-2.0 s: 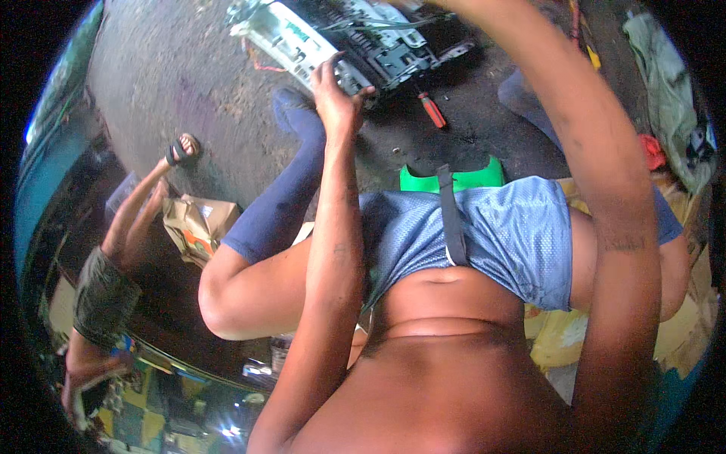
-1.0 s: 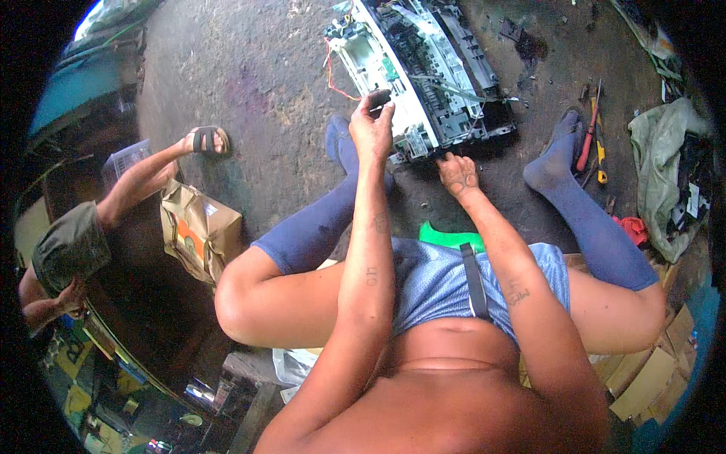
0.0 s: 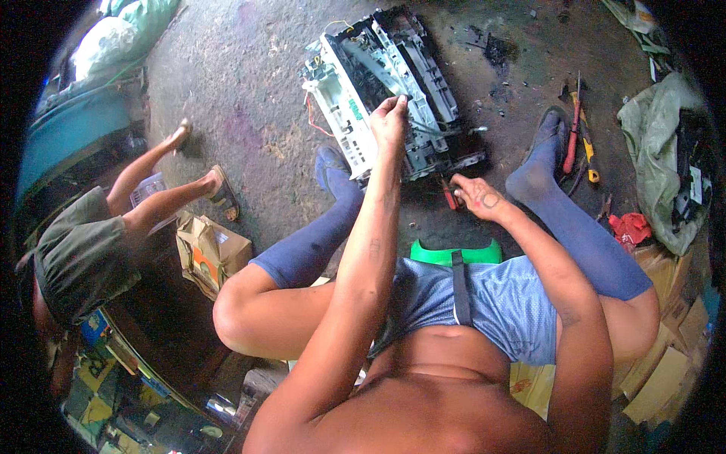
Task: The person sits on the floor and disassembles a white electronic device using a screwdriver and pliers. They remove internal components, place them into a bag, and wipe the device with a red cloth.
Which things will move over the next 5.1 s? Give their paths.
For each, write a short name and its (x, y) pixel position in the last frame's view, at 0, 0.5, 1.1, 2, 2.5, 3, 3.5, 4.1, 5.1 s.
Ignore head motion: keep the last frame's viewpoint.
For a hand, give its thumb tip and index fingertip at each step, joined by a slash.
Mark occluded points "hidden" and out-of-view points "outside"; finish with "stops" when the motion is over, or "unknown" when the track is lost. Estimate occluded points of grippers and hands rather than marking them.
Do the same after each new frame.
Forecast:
printer chassis: (388, 96) (388, 96) (388, 107) (403, 116) (396, 107) (393, 106) (389, 104) (386, 102) (385, 84)
thin black belt: (425, 127) (429, 108) (422, 92) (442, 82) (383, 56) (404, 60) (425, 111) hidden (479, 125)
left hand: (403, 96)/(406, 98) (421, 91)/(417, 89) (383, 103)/(347, 94) (376, 115)/(349, 94) (380, 112)/(353, 91) (381, 113)/(353, 92) (380, 112)/(351, 92) (397, 125)/(361, 115) (403, 110)/(366, 93)
right hand: (456, 191)/(453, 186) (430, 71)/(425, 77) (434, 62)/(429, 74) (435, 65)/(438, 78) (404, 57)/(408, 49) (404, 48)/(408, 68) (428, 83)/(427, 99) (393, 99)/(405, 104) (553, 29)/(530, 51)

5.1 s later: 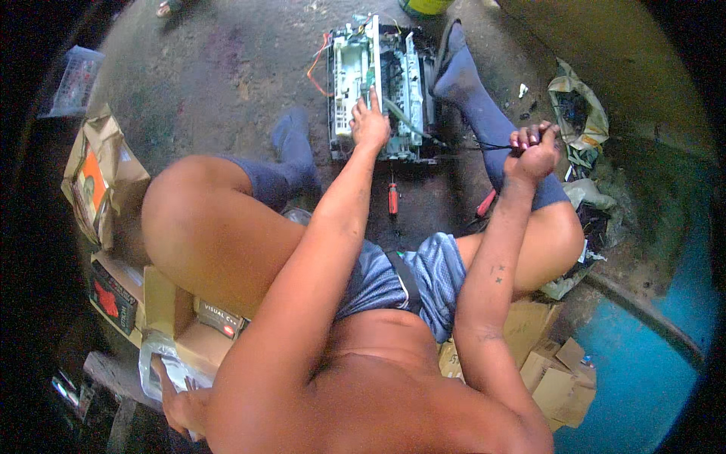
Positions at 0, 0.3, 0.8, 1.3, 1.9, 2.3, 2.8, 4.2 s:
printer chassis: (382, 91) (387, 94) (382, 99) (384, 99) (383, 103) (385, 92) (388, 102) (423, 109)
long flat ribbon cable: (403, 117) (403, 117) (413, 109) (423, 102) (433, 108) (462, 90) (478, 72) (480, 88)
left hand: (386, 117)/(370, 87) (379, 121)/(367, 89) (375, 124)/(364, 91) (373, 125)/(362, 91) (370, 126)/(360, 92) (367, 122)/(357, 90) (365, 132)/(362, 96) (393, 115)/(395, 90)
right hand: (556, 122)/(539, 124) (520, 104)/(505, 111) (398, 136)/(414, 127) (411, 123)/(417, 120) (420, 132)/(423, 131) (424, 83)/(412, 84) (444, 67)/(438, 79) (476, 126)/(473, 118)

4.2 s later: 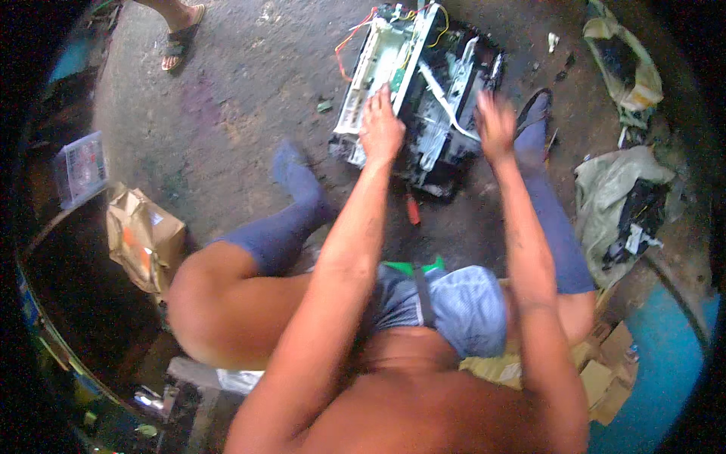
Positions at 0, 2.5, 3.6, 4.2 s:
printer chassis: (420, 100) (446, 83) stops
white sack with orange patch: (624, 66) (624, 66) (626, 32) (631, 25)
left hand: (387, 118)/(379, 88) (551, 22)/(548, 12) outside outside

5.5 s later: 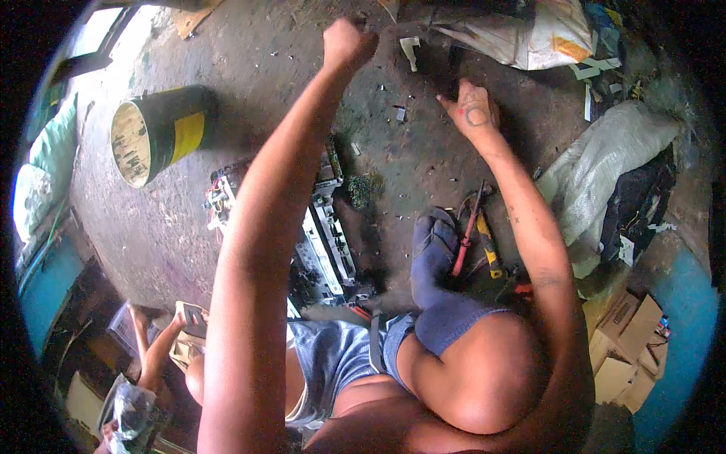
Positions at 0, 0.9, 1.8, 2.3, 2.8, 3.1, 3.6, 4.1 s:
small white plastic piece: (410, 51) (399, 72) (445, 167) hidden hidden hidden hidden hidden
small black plastic piece: (451, 91) (442, 52) (562, 194) hidden hidden hidden hidden hidden
oblong black plastic piece: (454, 57) (454, 57) (454, 57) (454, 57) (466, 70) (532, 129) hidden hidden
left hand: (374, 31)/(366, 29) (404, 94)/(382, 92) (428, 184)/(415, 177) (491, 197)/(478, 185) (400, 197)/(390, 183) (350, 197)/(346, 181) (220, 267)/(222, 260) (310, 267)/(287, 260)
right hand: (436, 97)/(459, 87) (424, 54)/(451, 55) (561, 186)/(559, 176) (658, 220)/(646, 194) (450, 72)/(470, 71) (558, 121)/(546, 114) (535, 264)/(531, 252) (601, 339)/(606, 308)

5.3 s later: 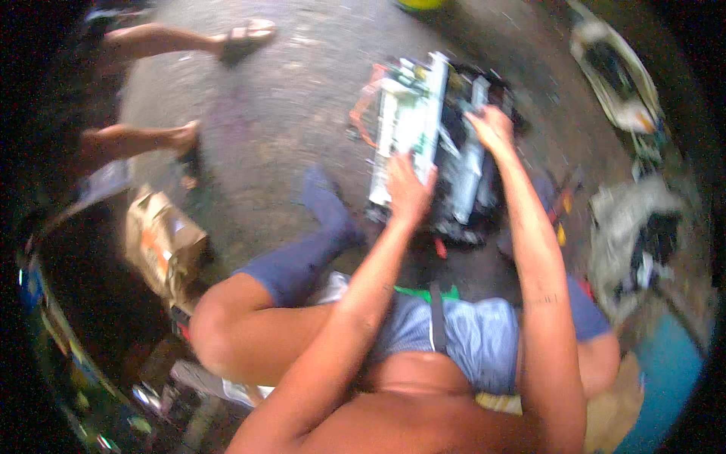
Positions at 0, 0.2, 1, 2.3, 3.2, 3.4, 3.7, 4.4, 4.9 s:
short white ribbon cable: hidden hidden hidden hidden hidden hidden (449, 146) (459, 131) (449, 120)
left hand: (430, 171)/(402, 155) (437, 169)/(412, 151) (434, 166)/(407, 150) (431, 166)/(406, 150) (414, 155)/(383, 145) (419, 161)/(393, 145) (424, 164)/(401, 148) (428, 163)/(406, 148) (432, 165)/(406, 150)
right hand: (460, 115)/(472, 115) (469, 117)/(478, 117) (462, 117)/(474, 120) (511, 132)/(512, 136) (647, 261)/(644, 258) (589, 206)/(586, 203) (450, 151)/(459, 143) (465, 143)/(472, 138) (452, 122)/(459, 122)

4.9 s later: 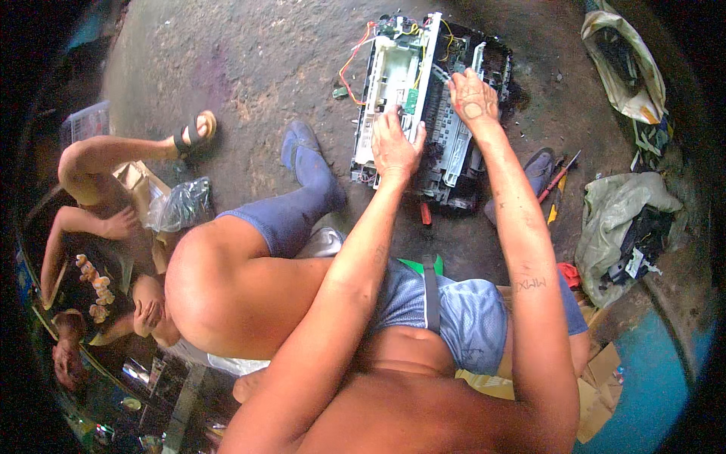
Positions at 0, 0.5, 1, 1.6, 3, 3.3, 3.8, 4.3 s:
printer chassis: (431, 111) (430, 114) (433, 109) (434, 109) (429, 91) (416, 91) (428, 94) (437, 105)
short white ribbon cable: (444, 77) (442, 90) (442, 78) (438, 81) (594, 243) hidden hidden hidden
black plastic side bracket: hidden hidden hidden hidden hidden (446, 173) (460, 177) (503, 202)
left hand: (422, 124)/(395, 108) (423, 124)/(395, 107) (416, 114)/(395, 102) (422, 64)/(414, 69) (397, 53)/(381, 47) (398, 118)/(373, 92) (392, 124)/(373, 95) (415, 144)/(392, 121)
right hand: (447, 81)/(455, 81) (438, 81)/(437, 86) (450, 87)/(454, 85) (437, 85)/(447, 87) (596, 234)/(590, 236) (568, 194)/(567, 191) (483, 160)/(476, 161) (527, 182)/(528, 185)

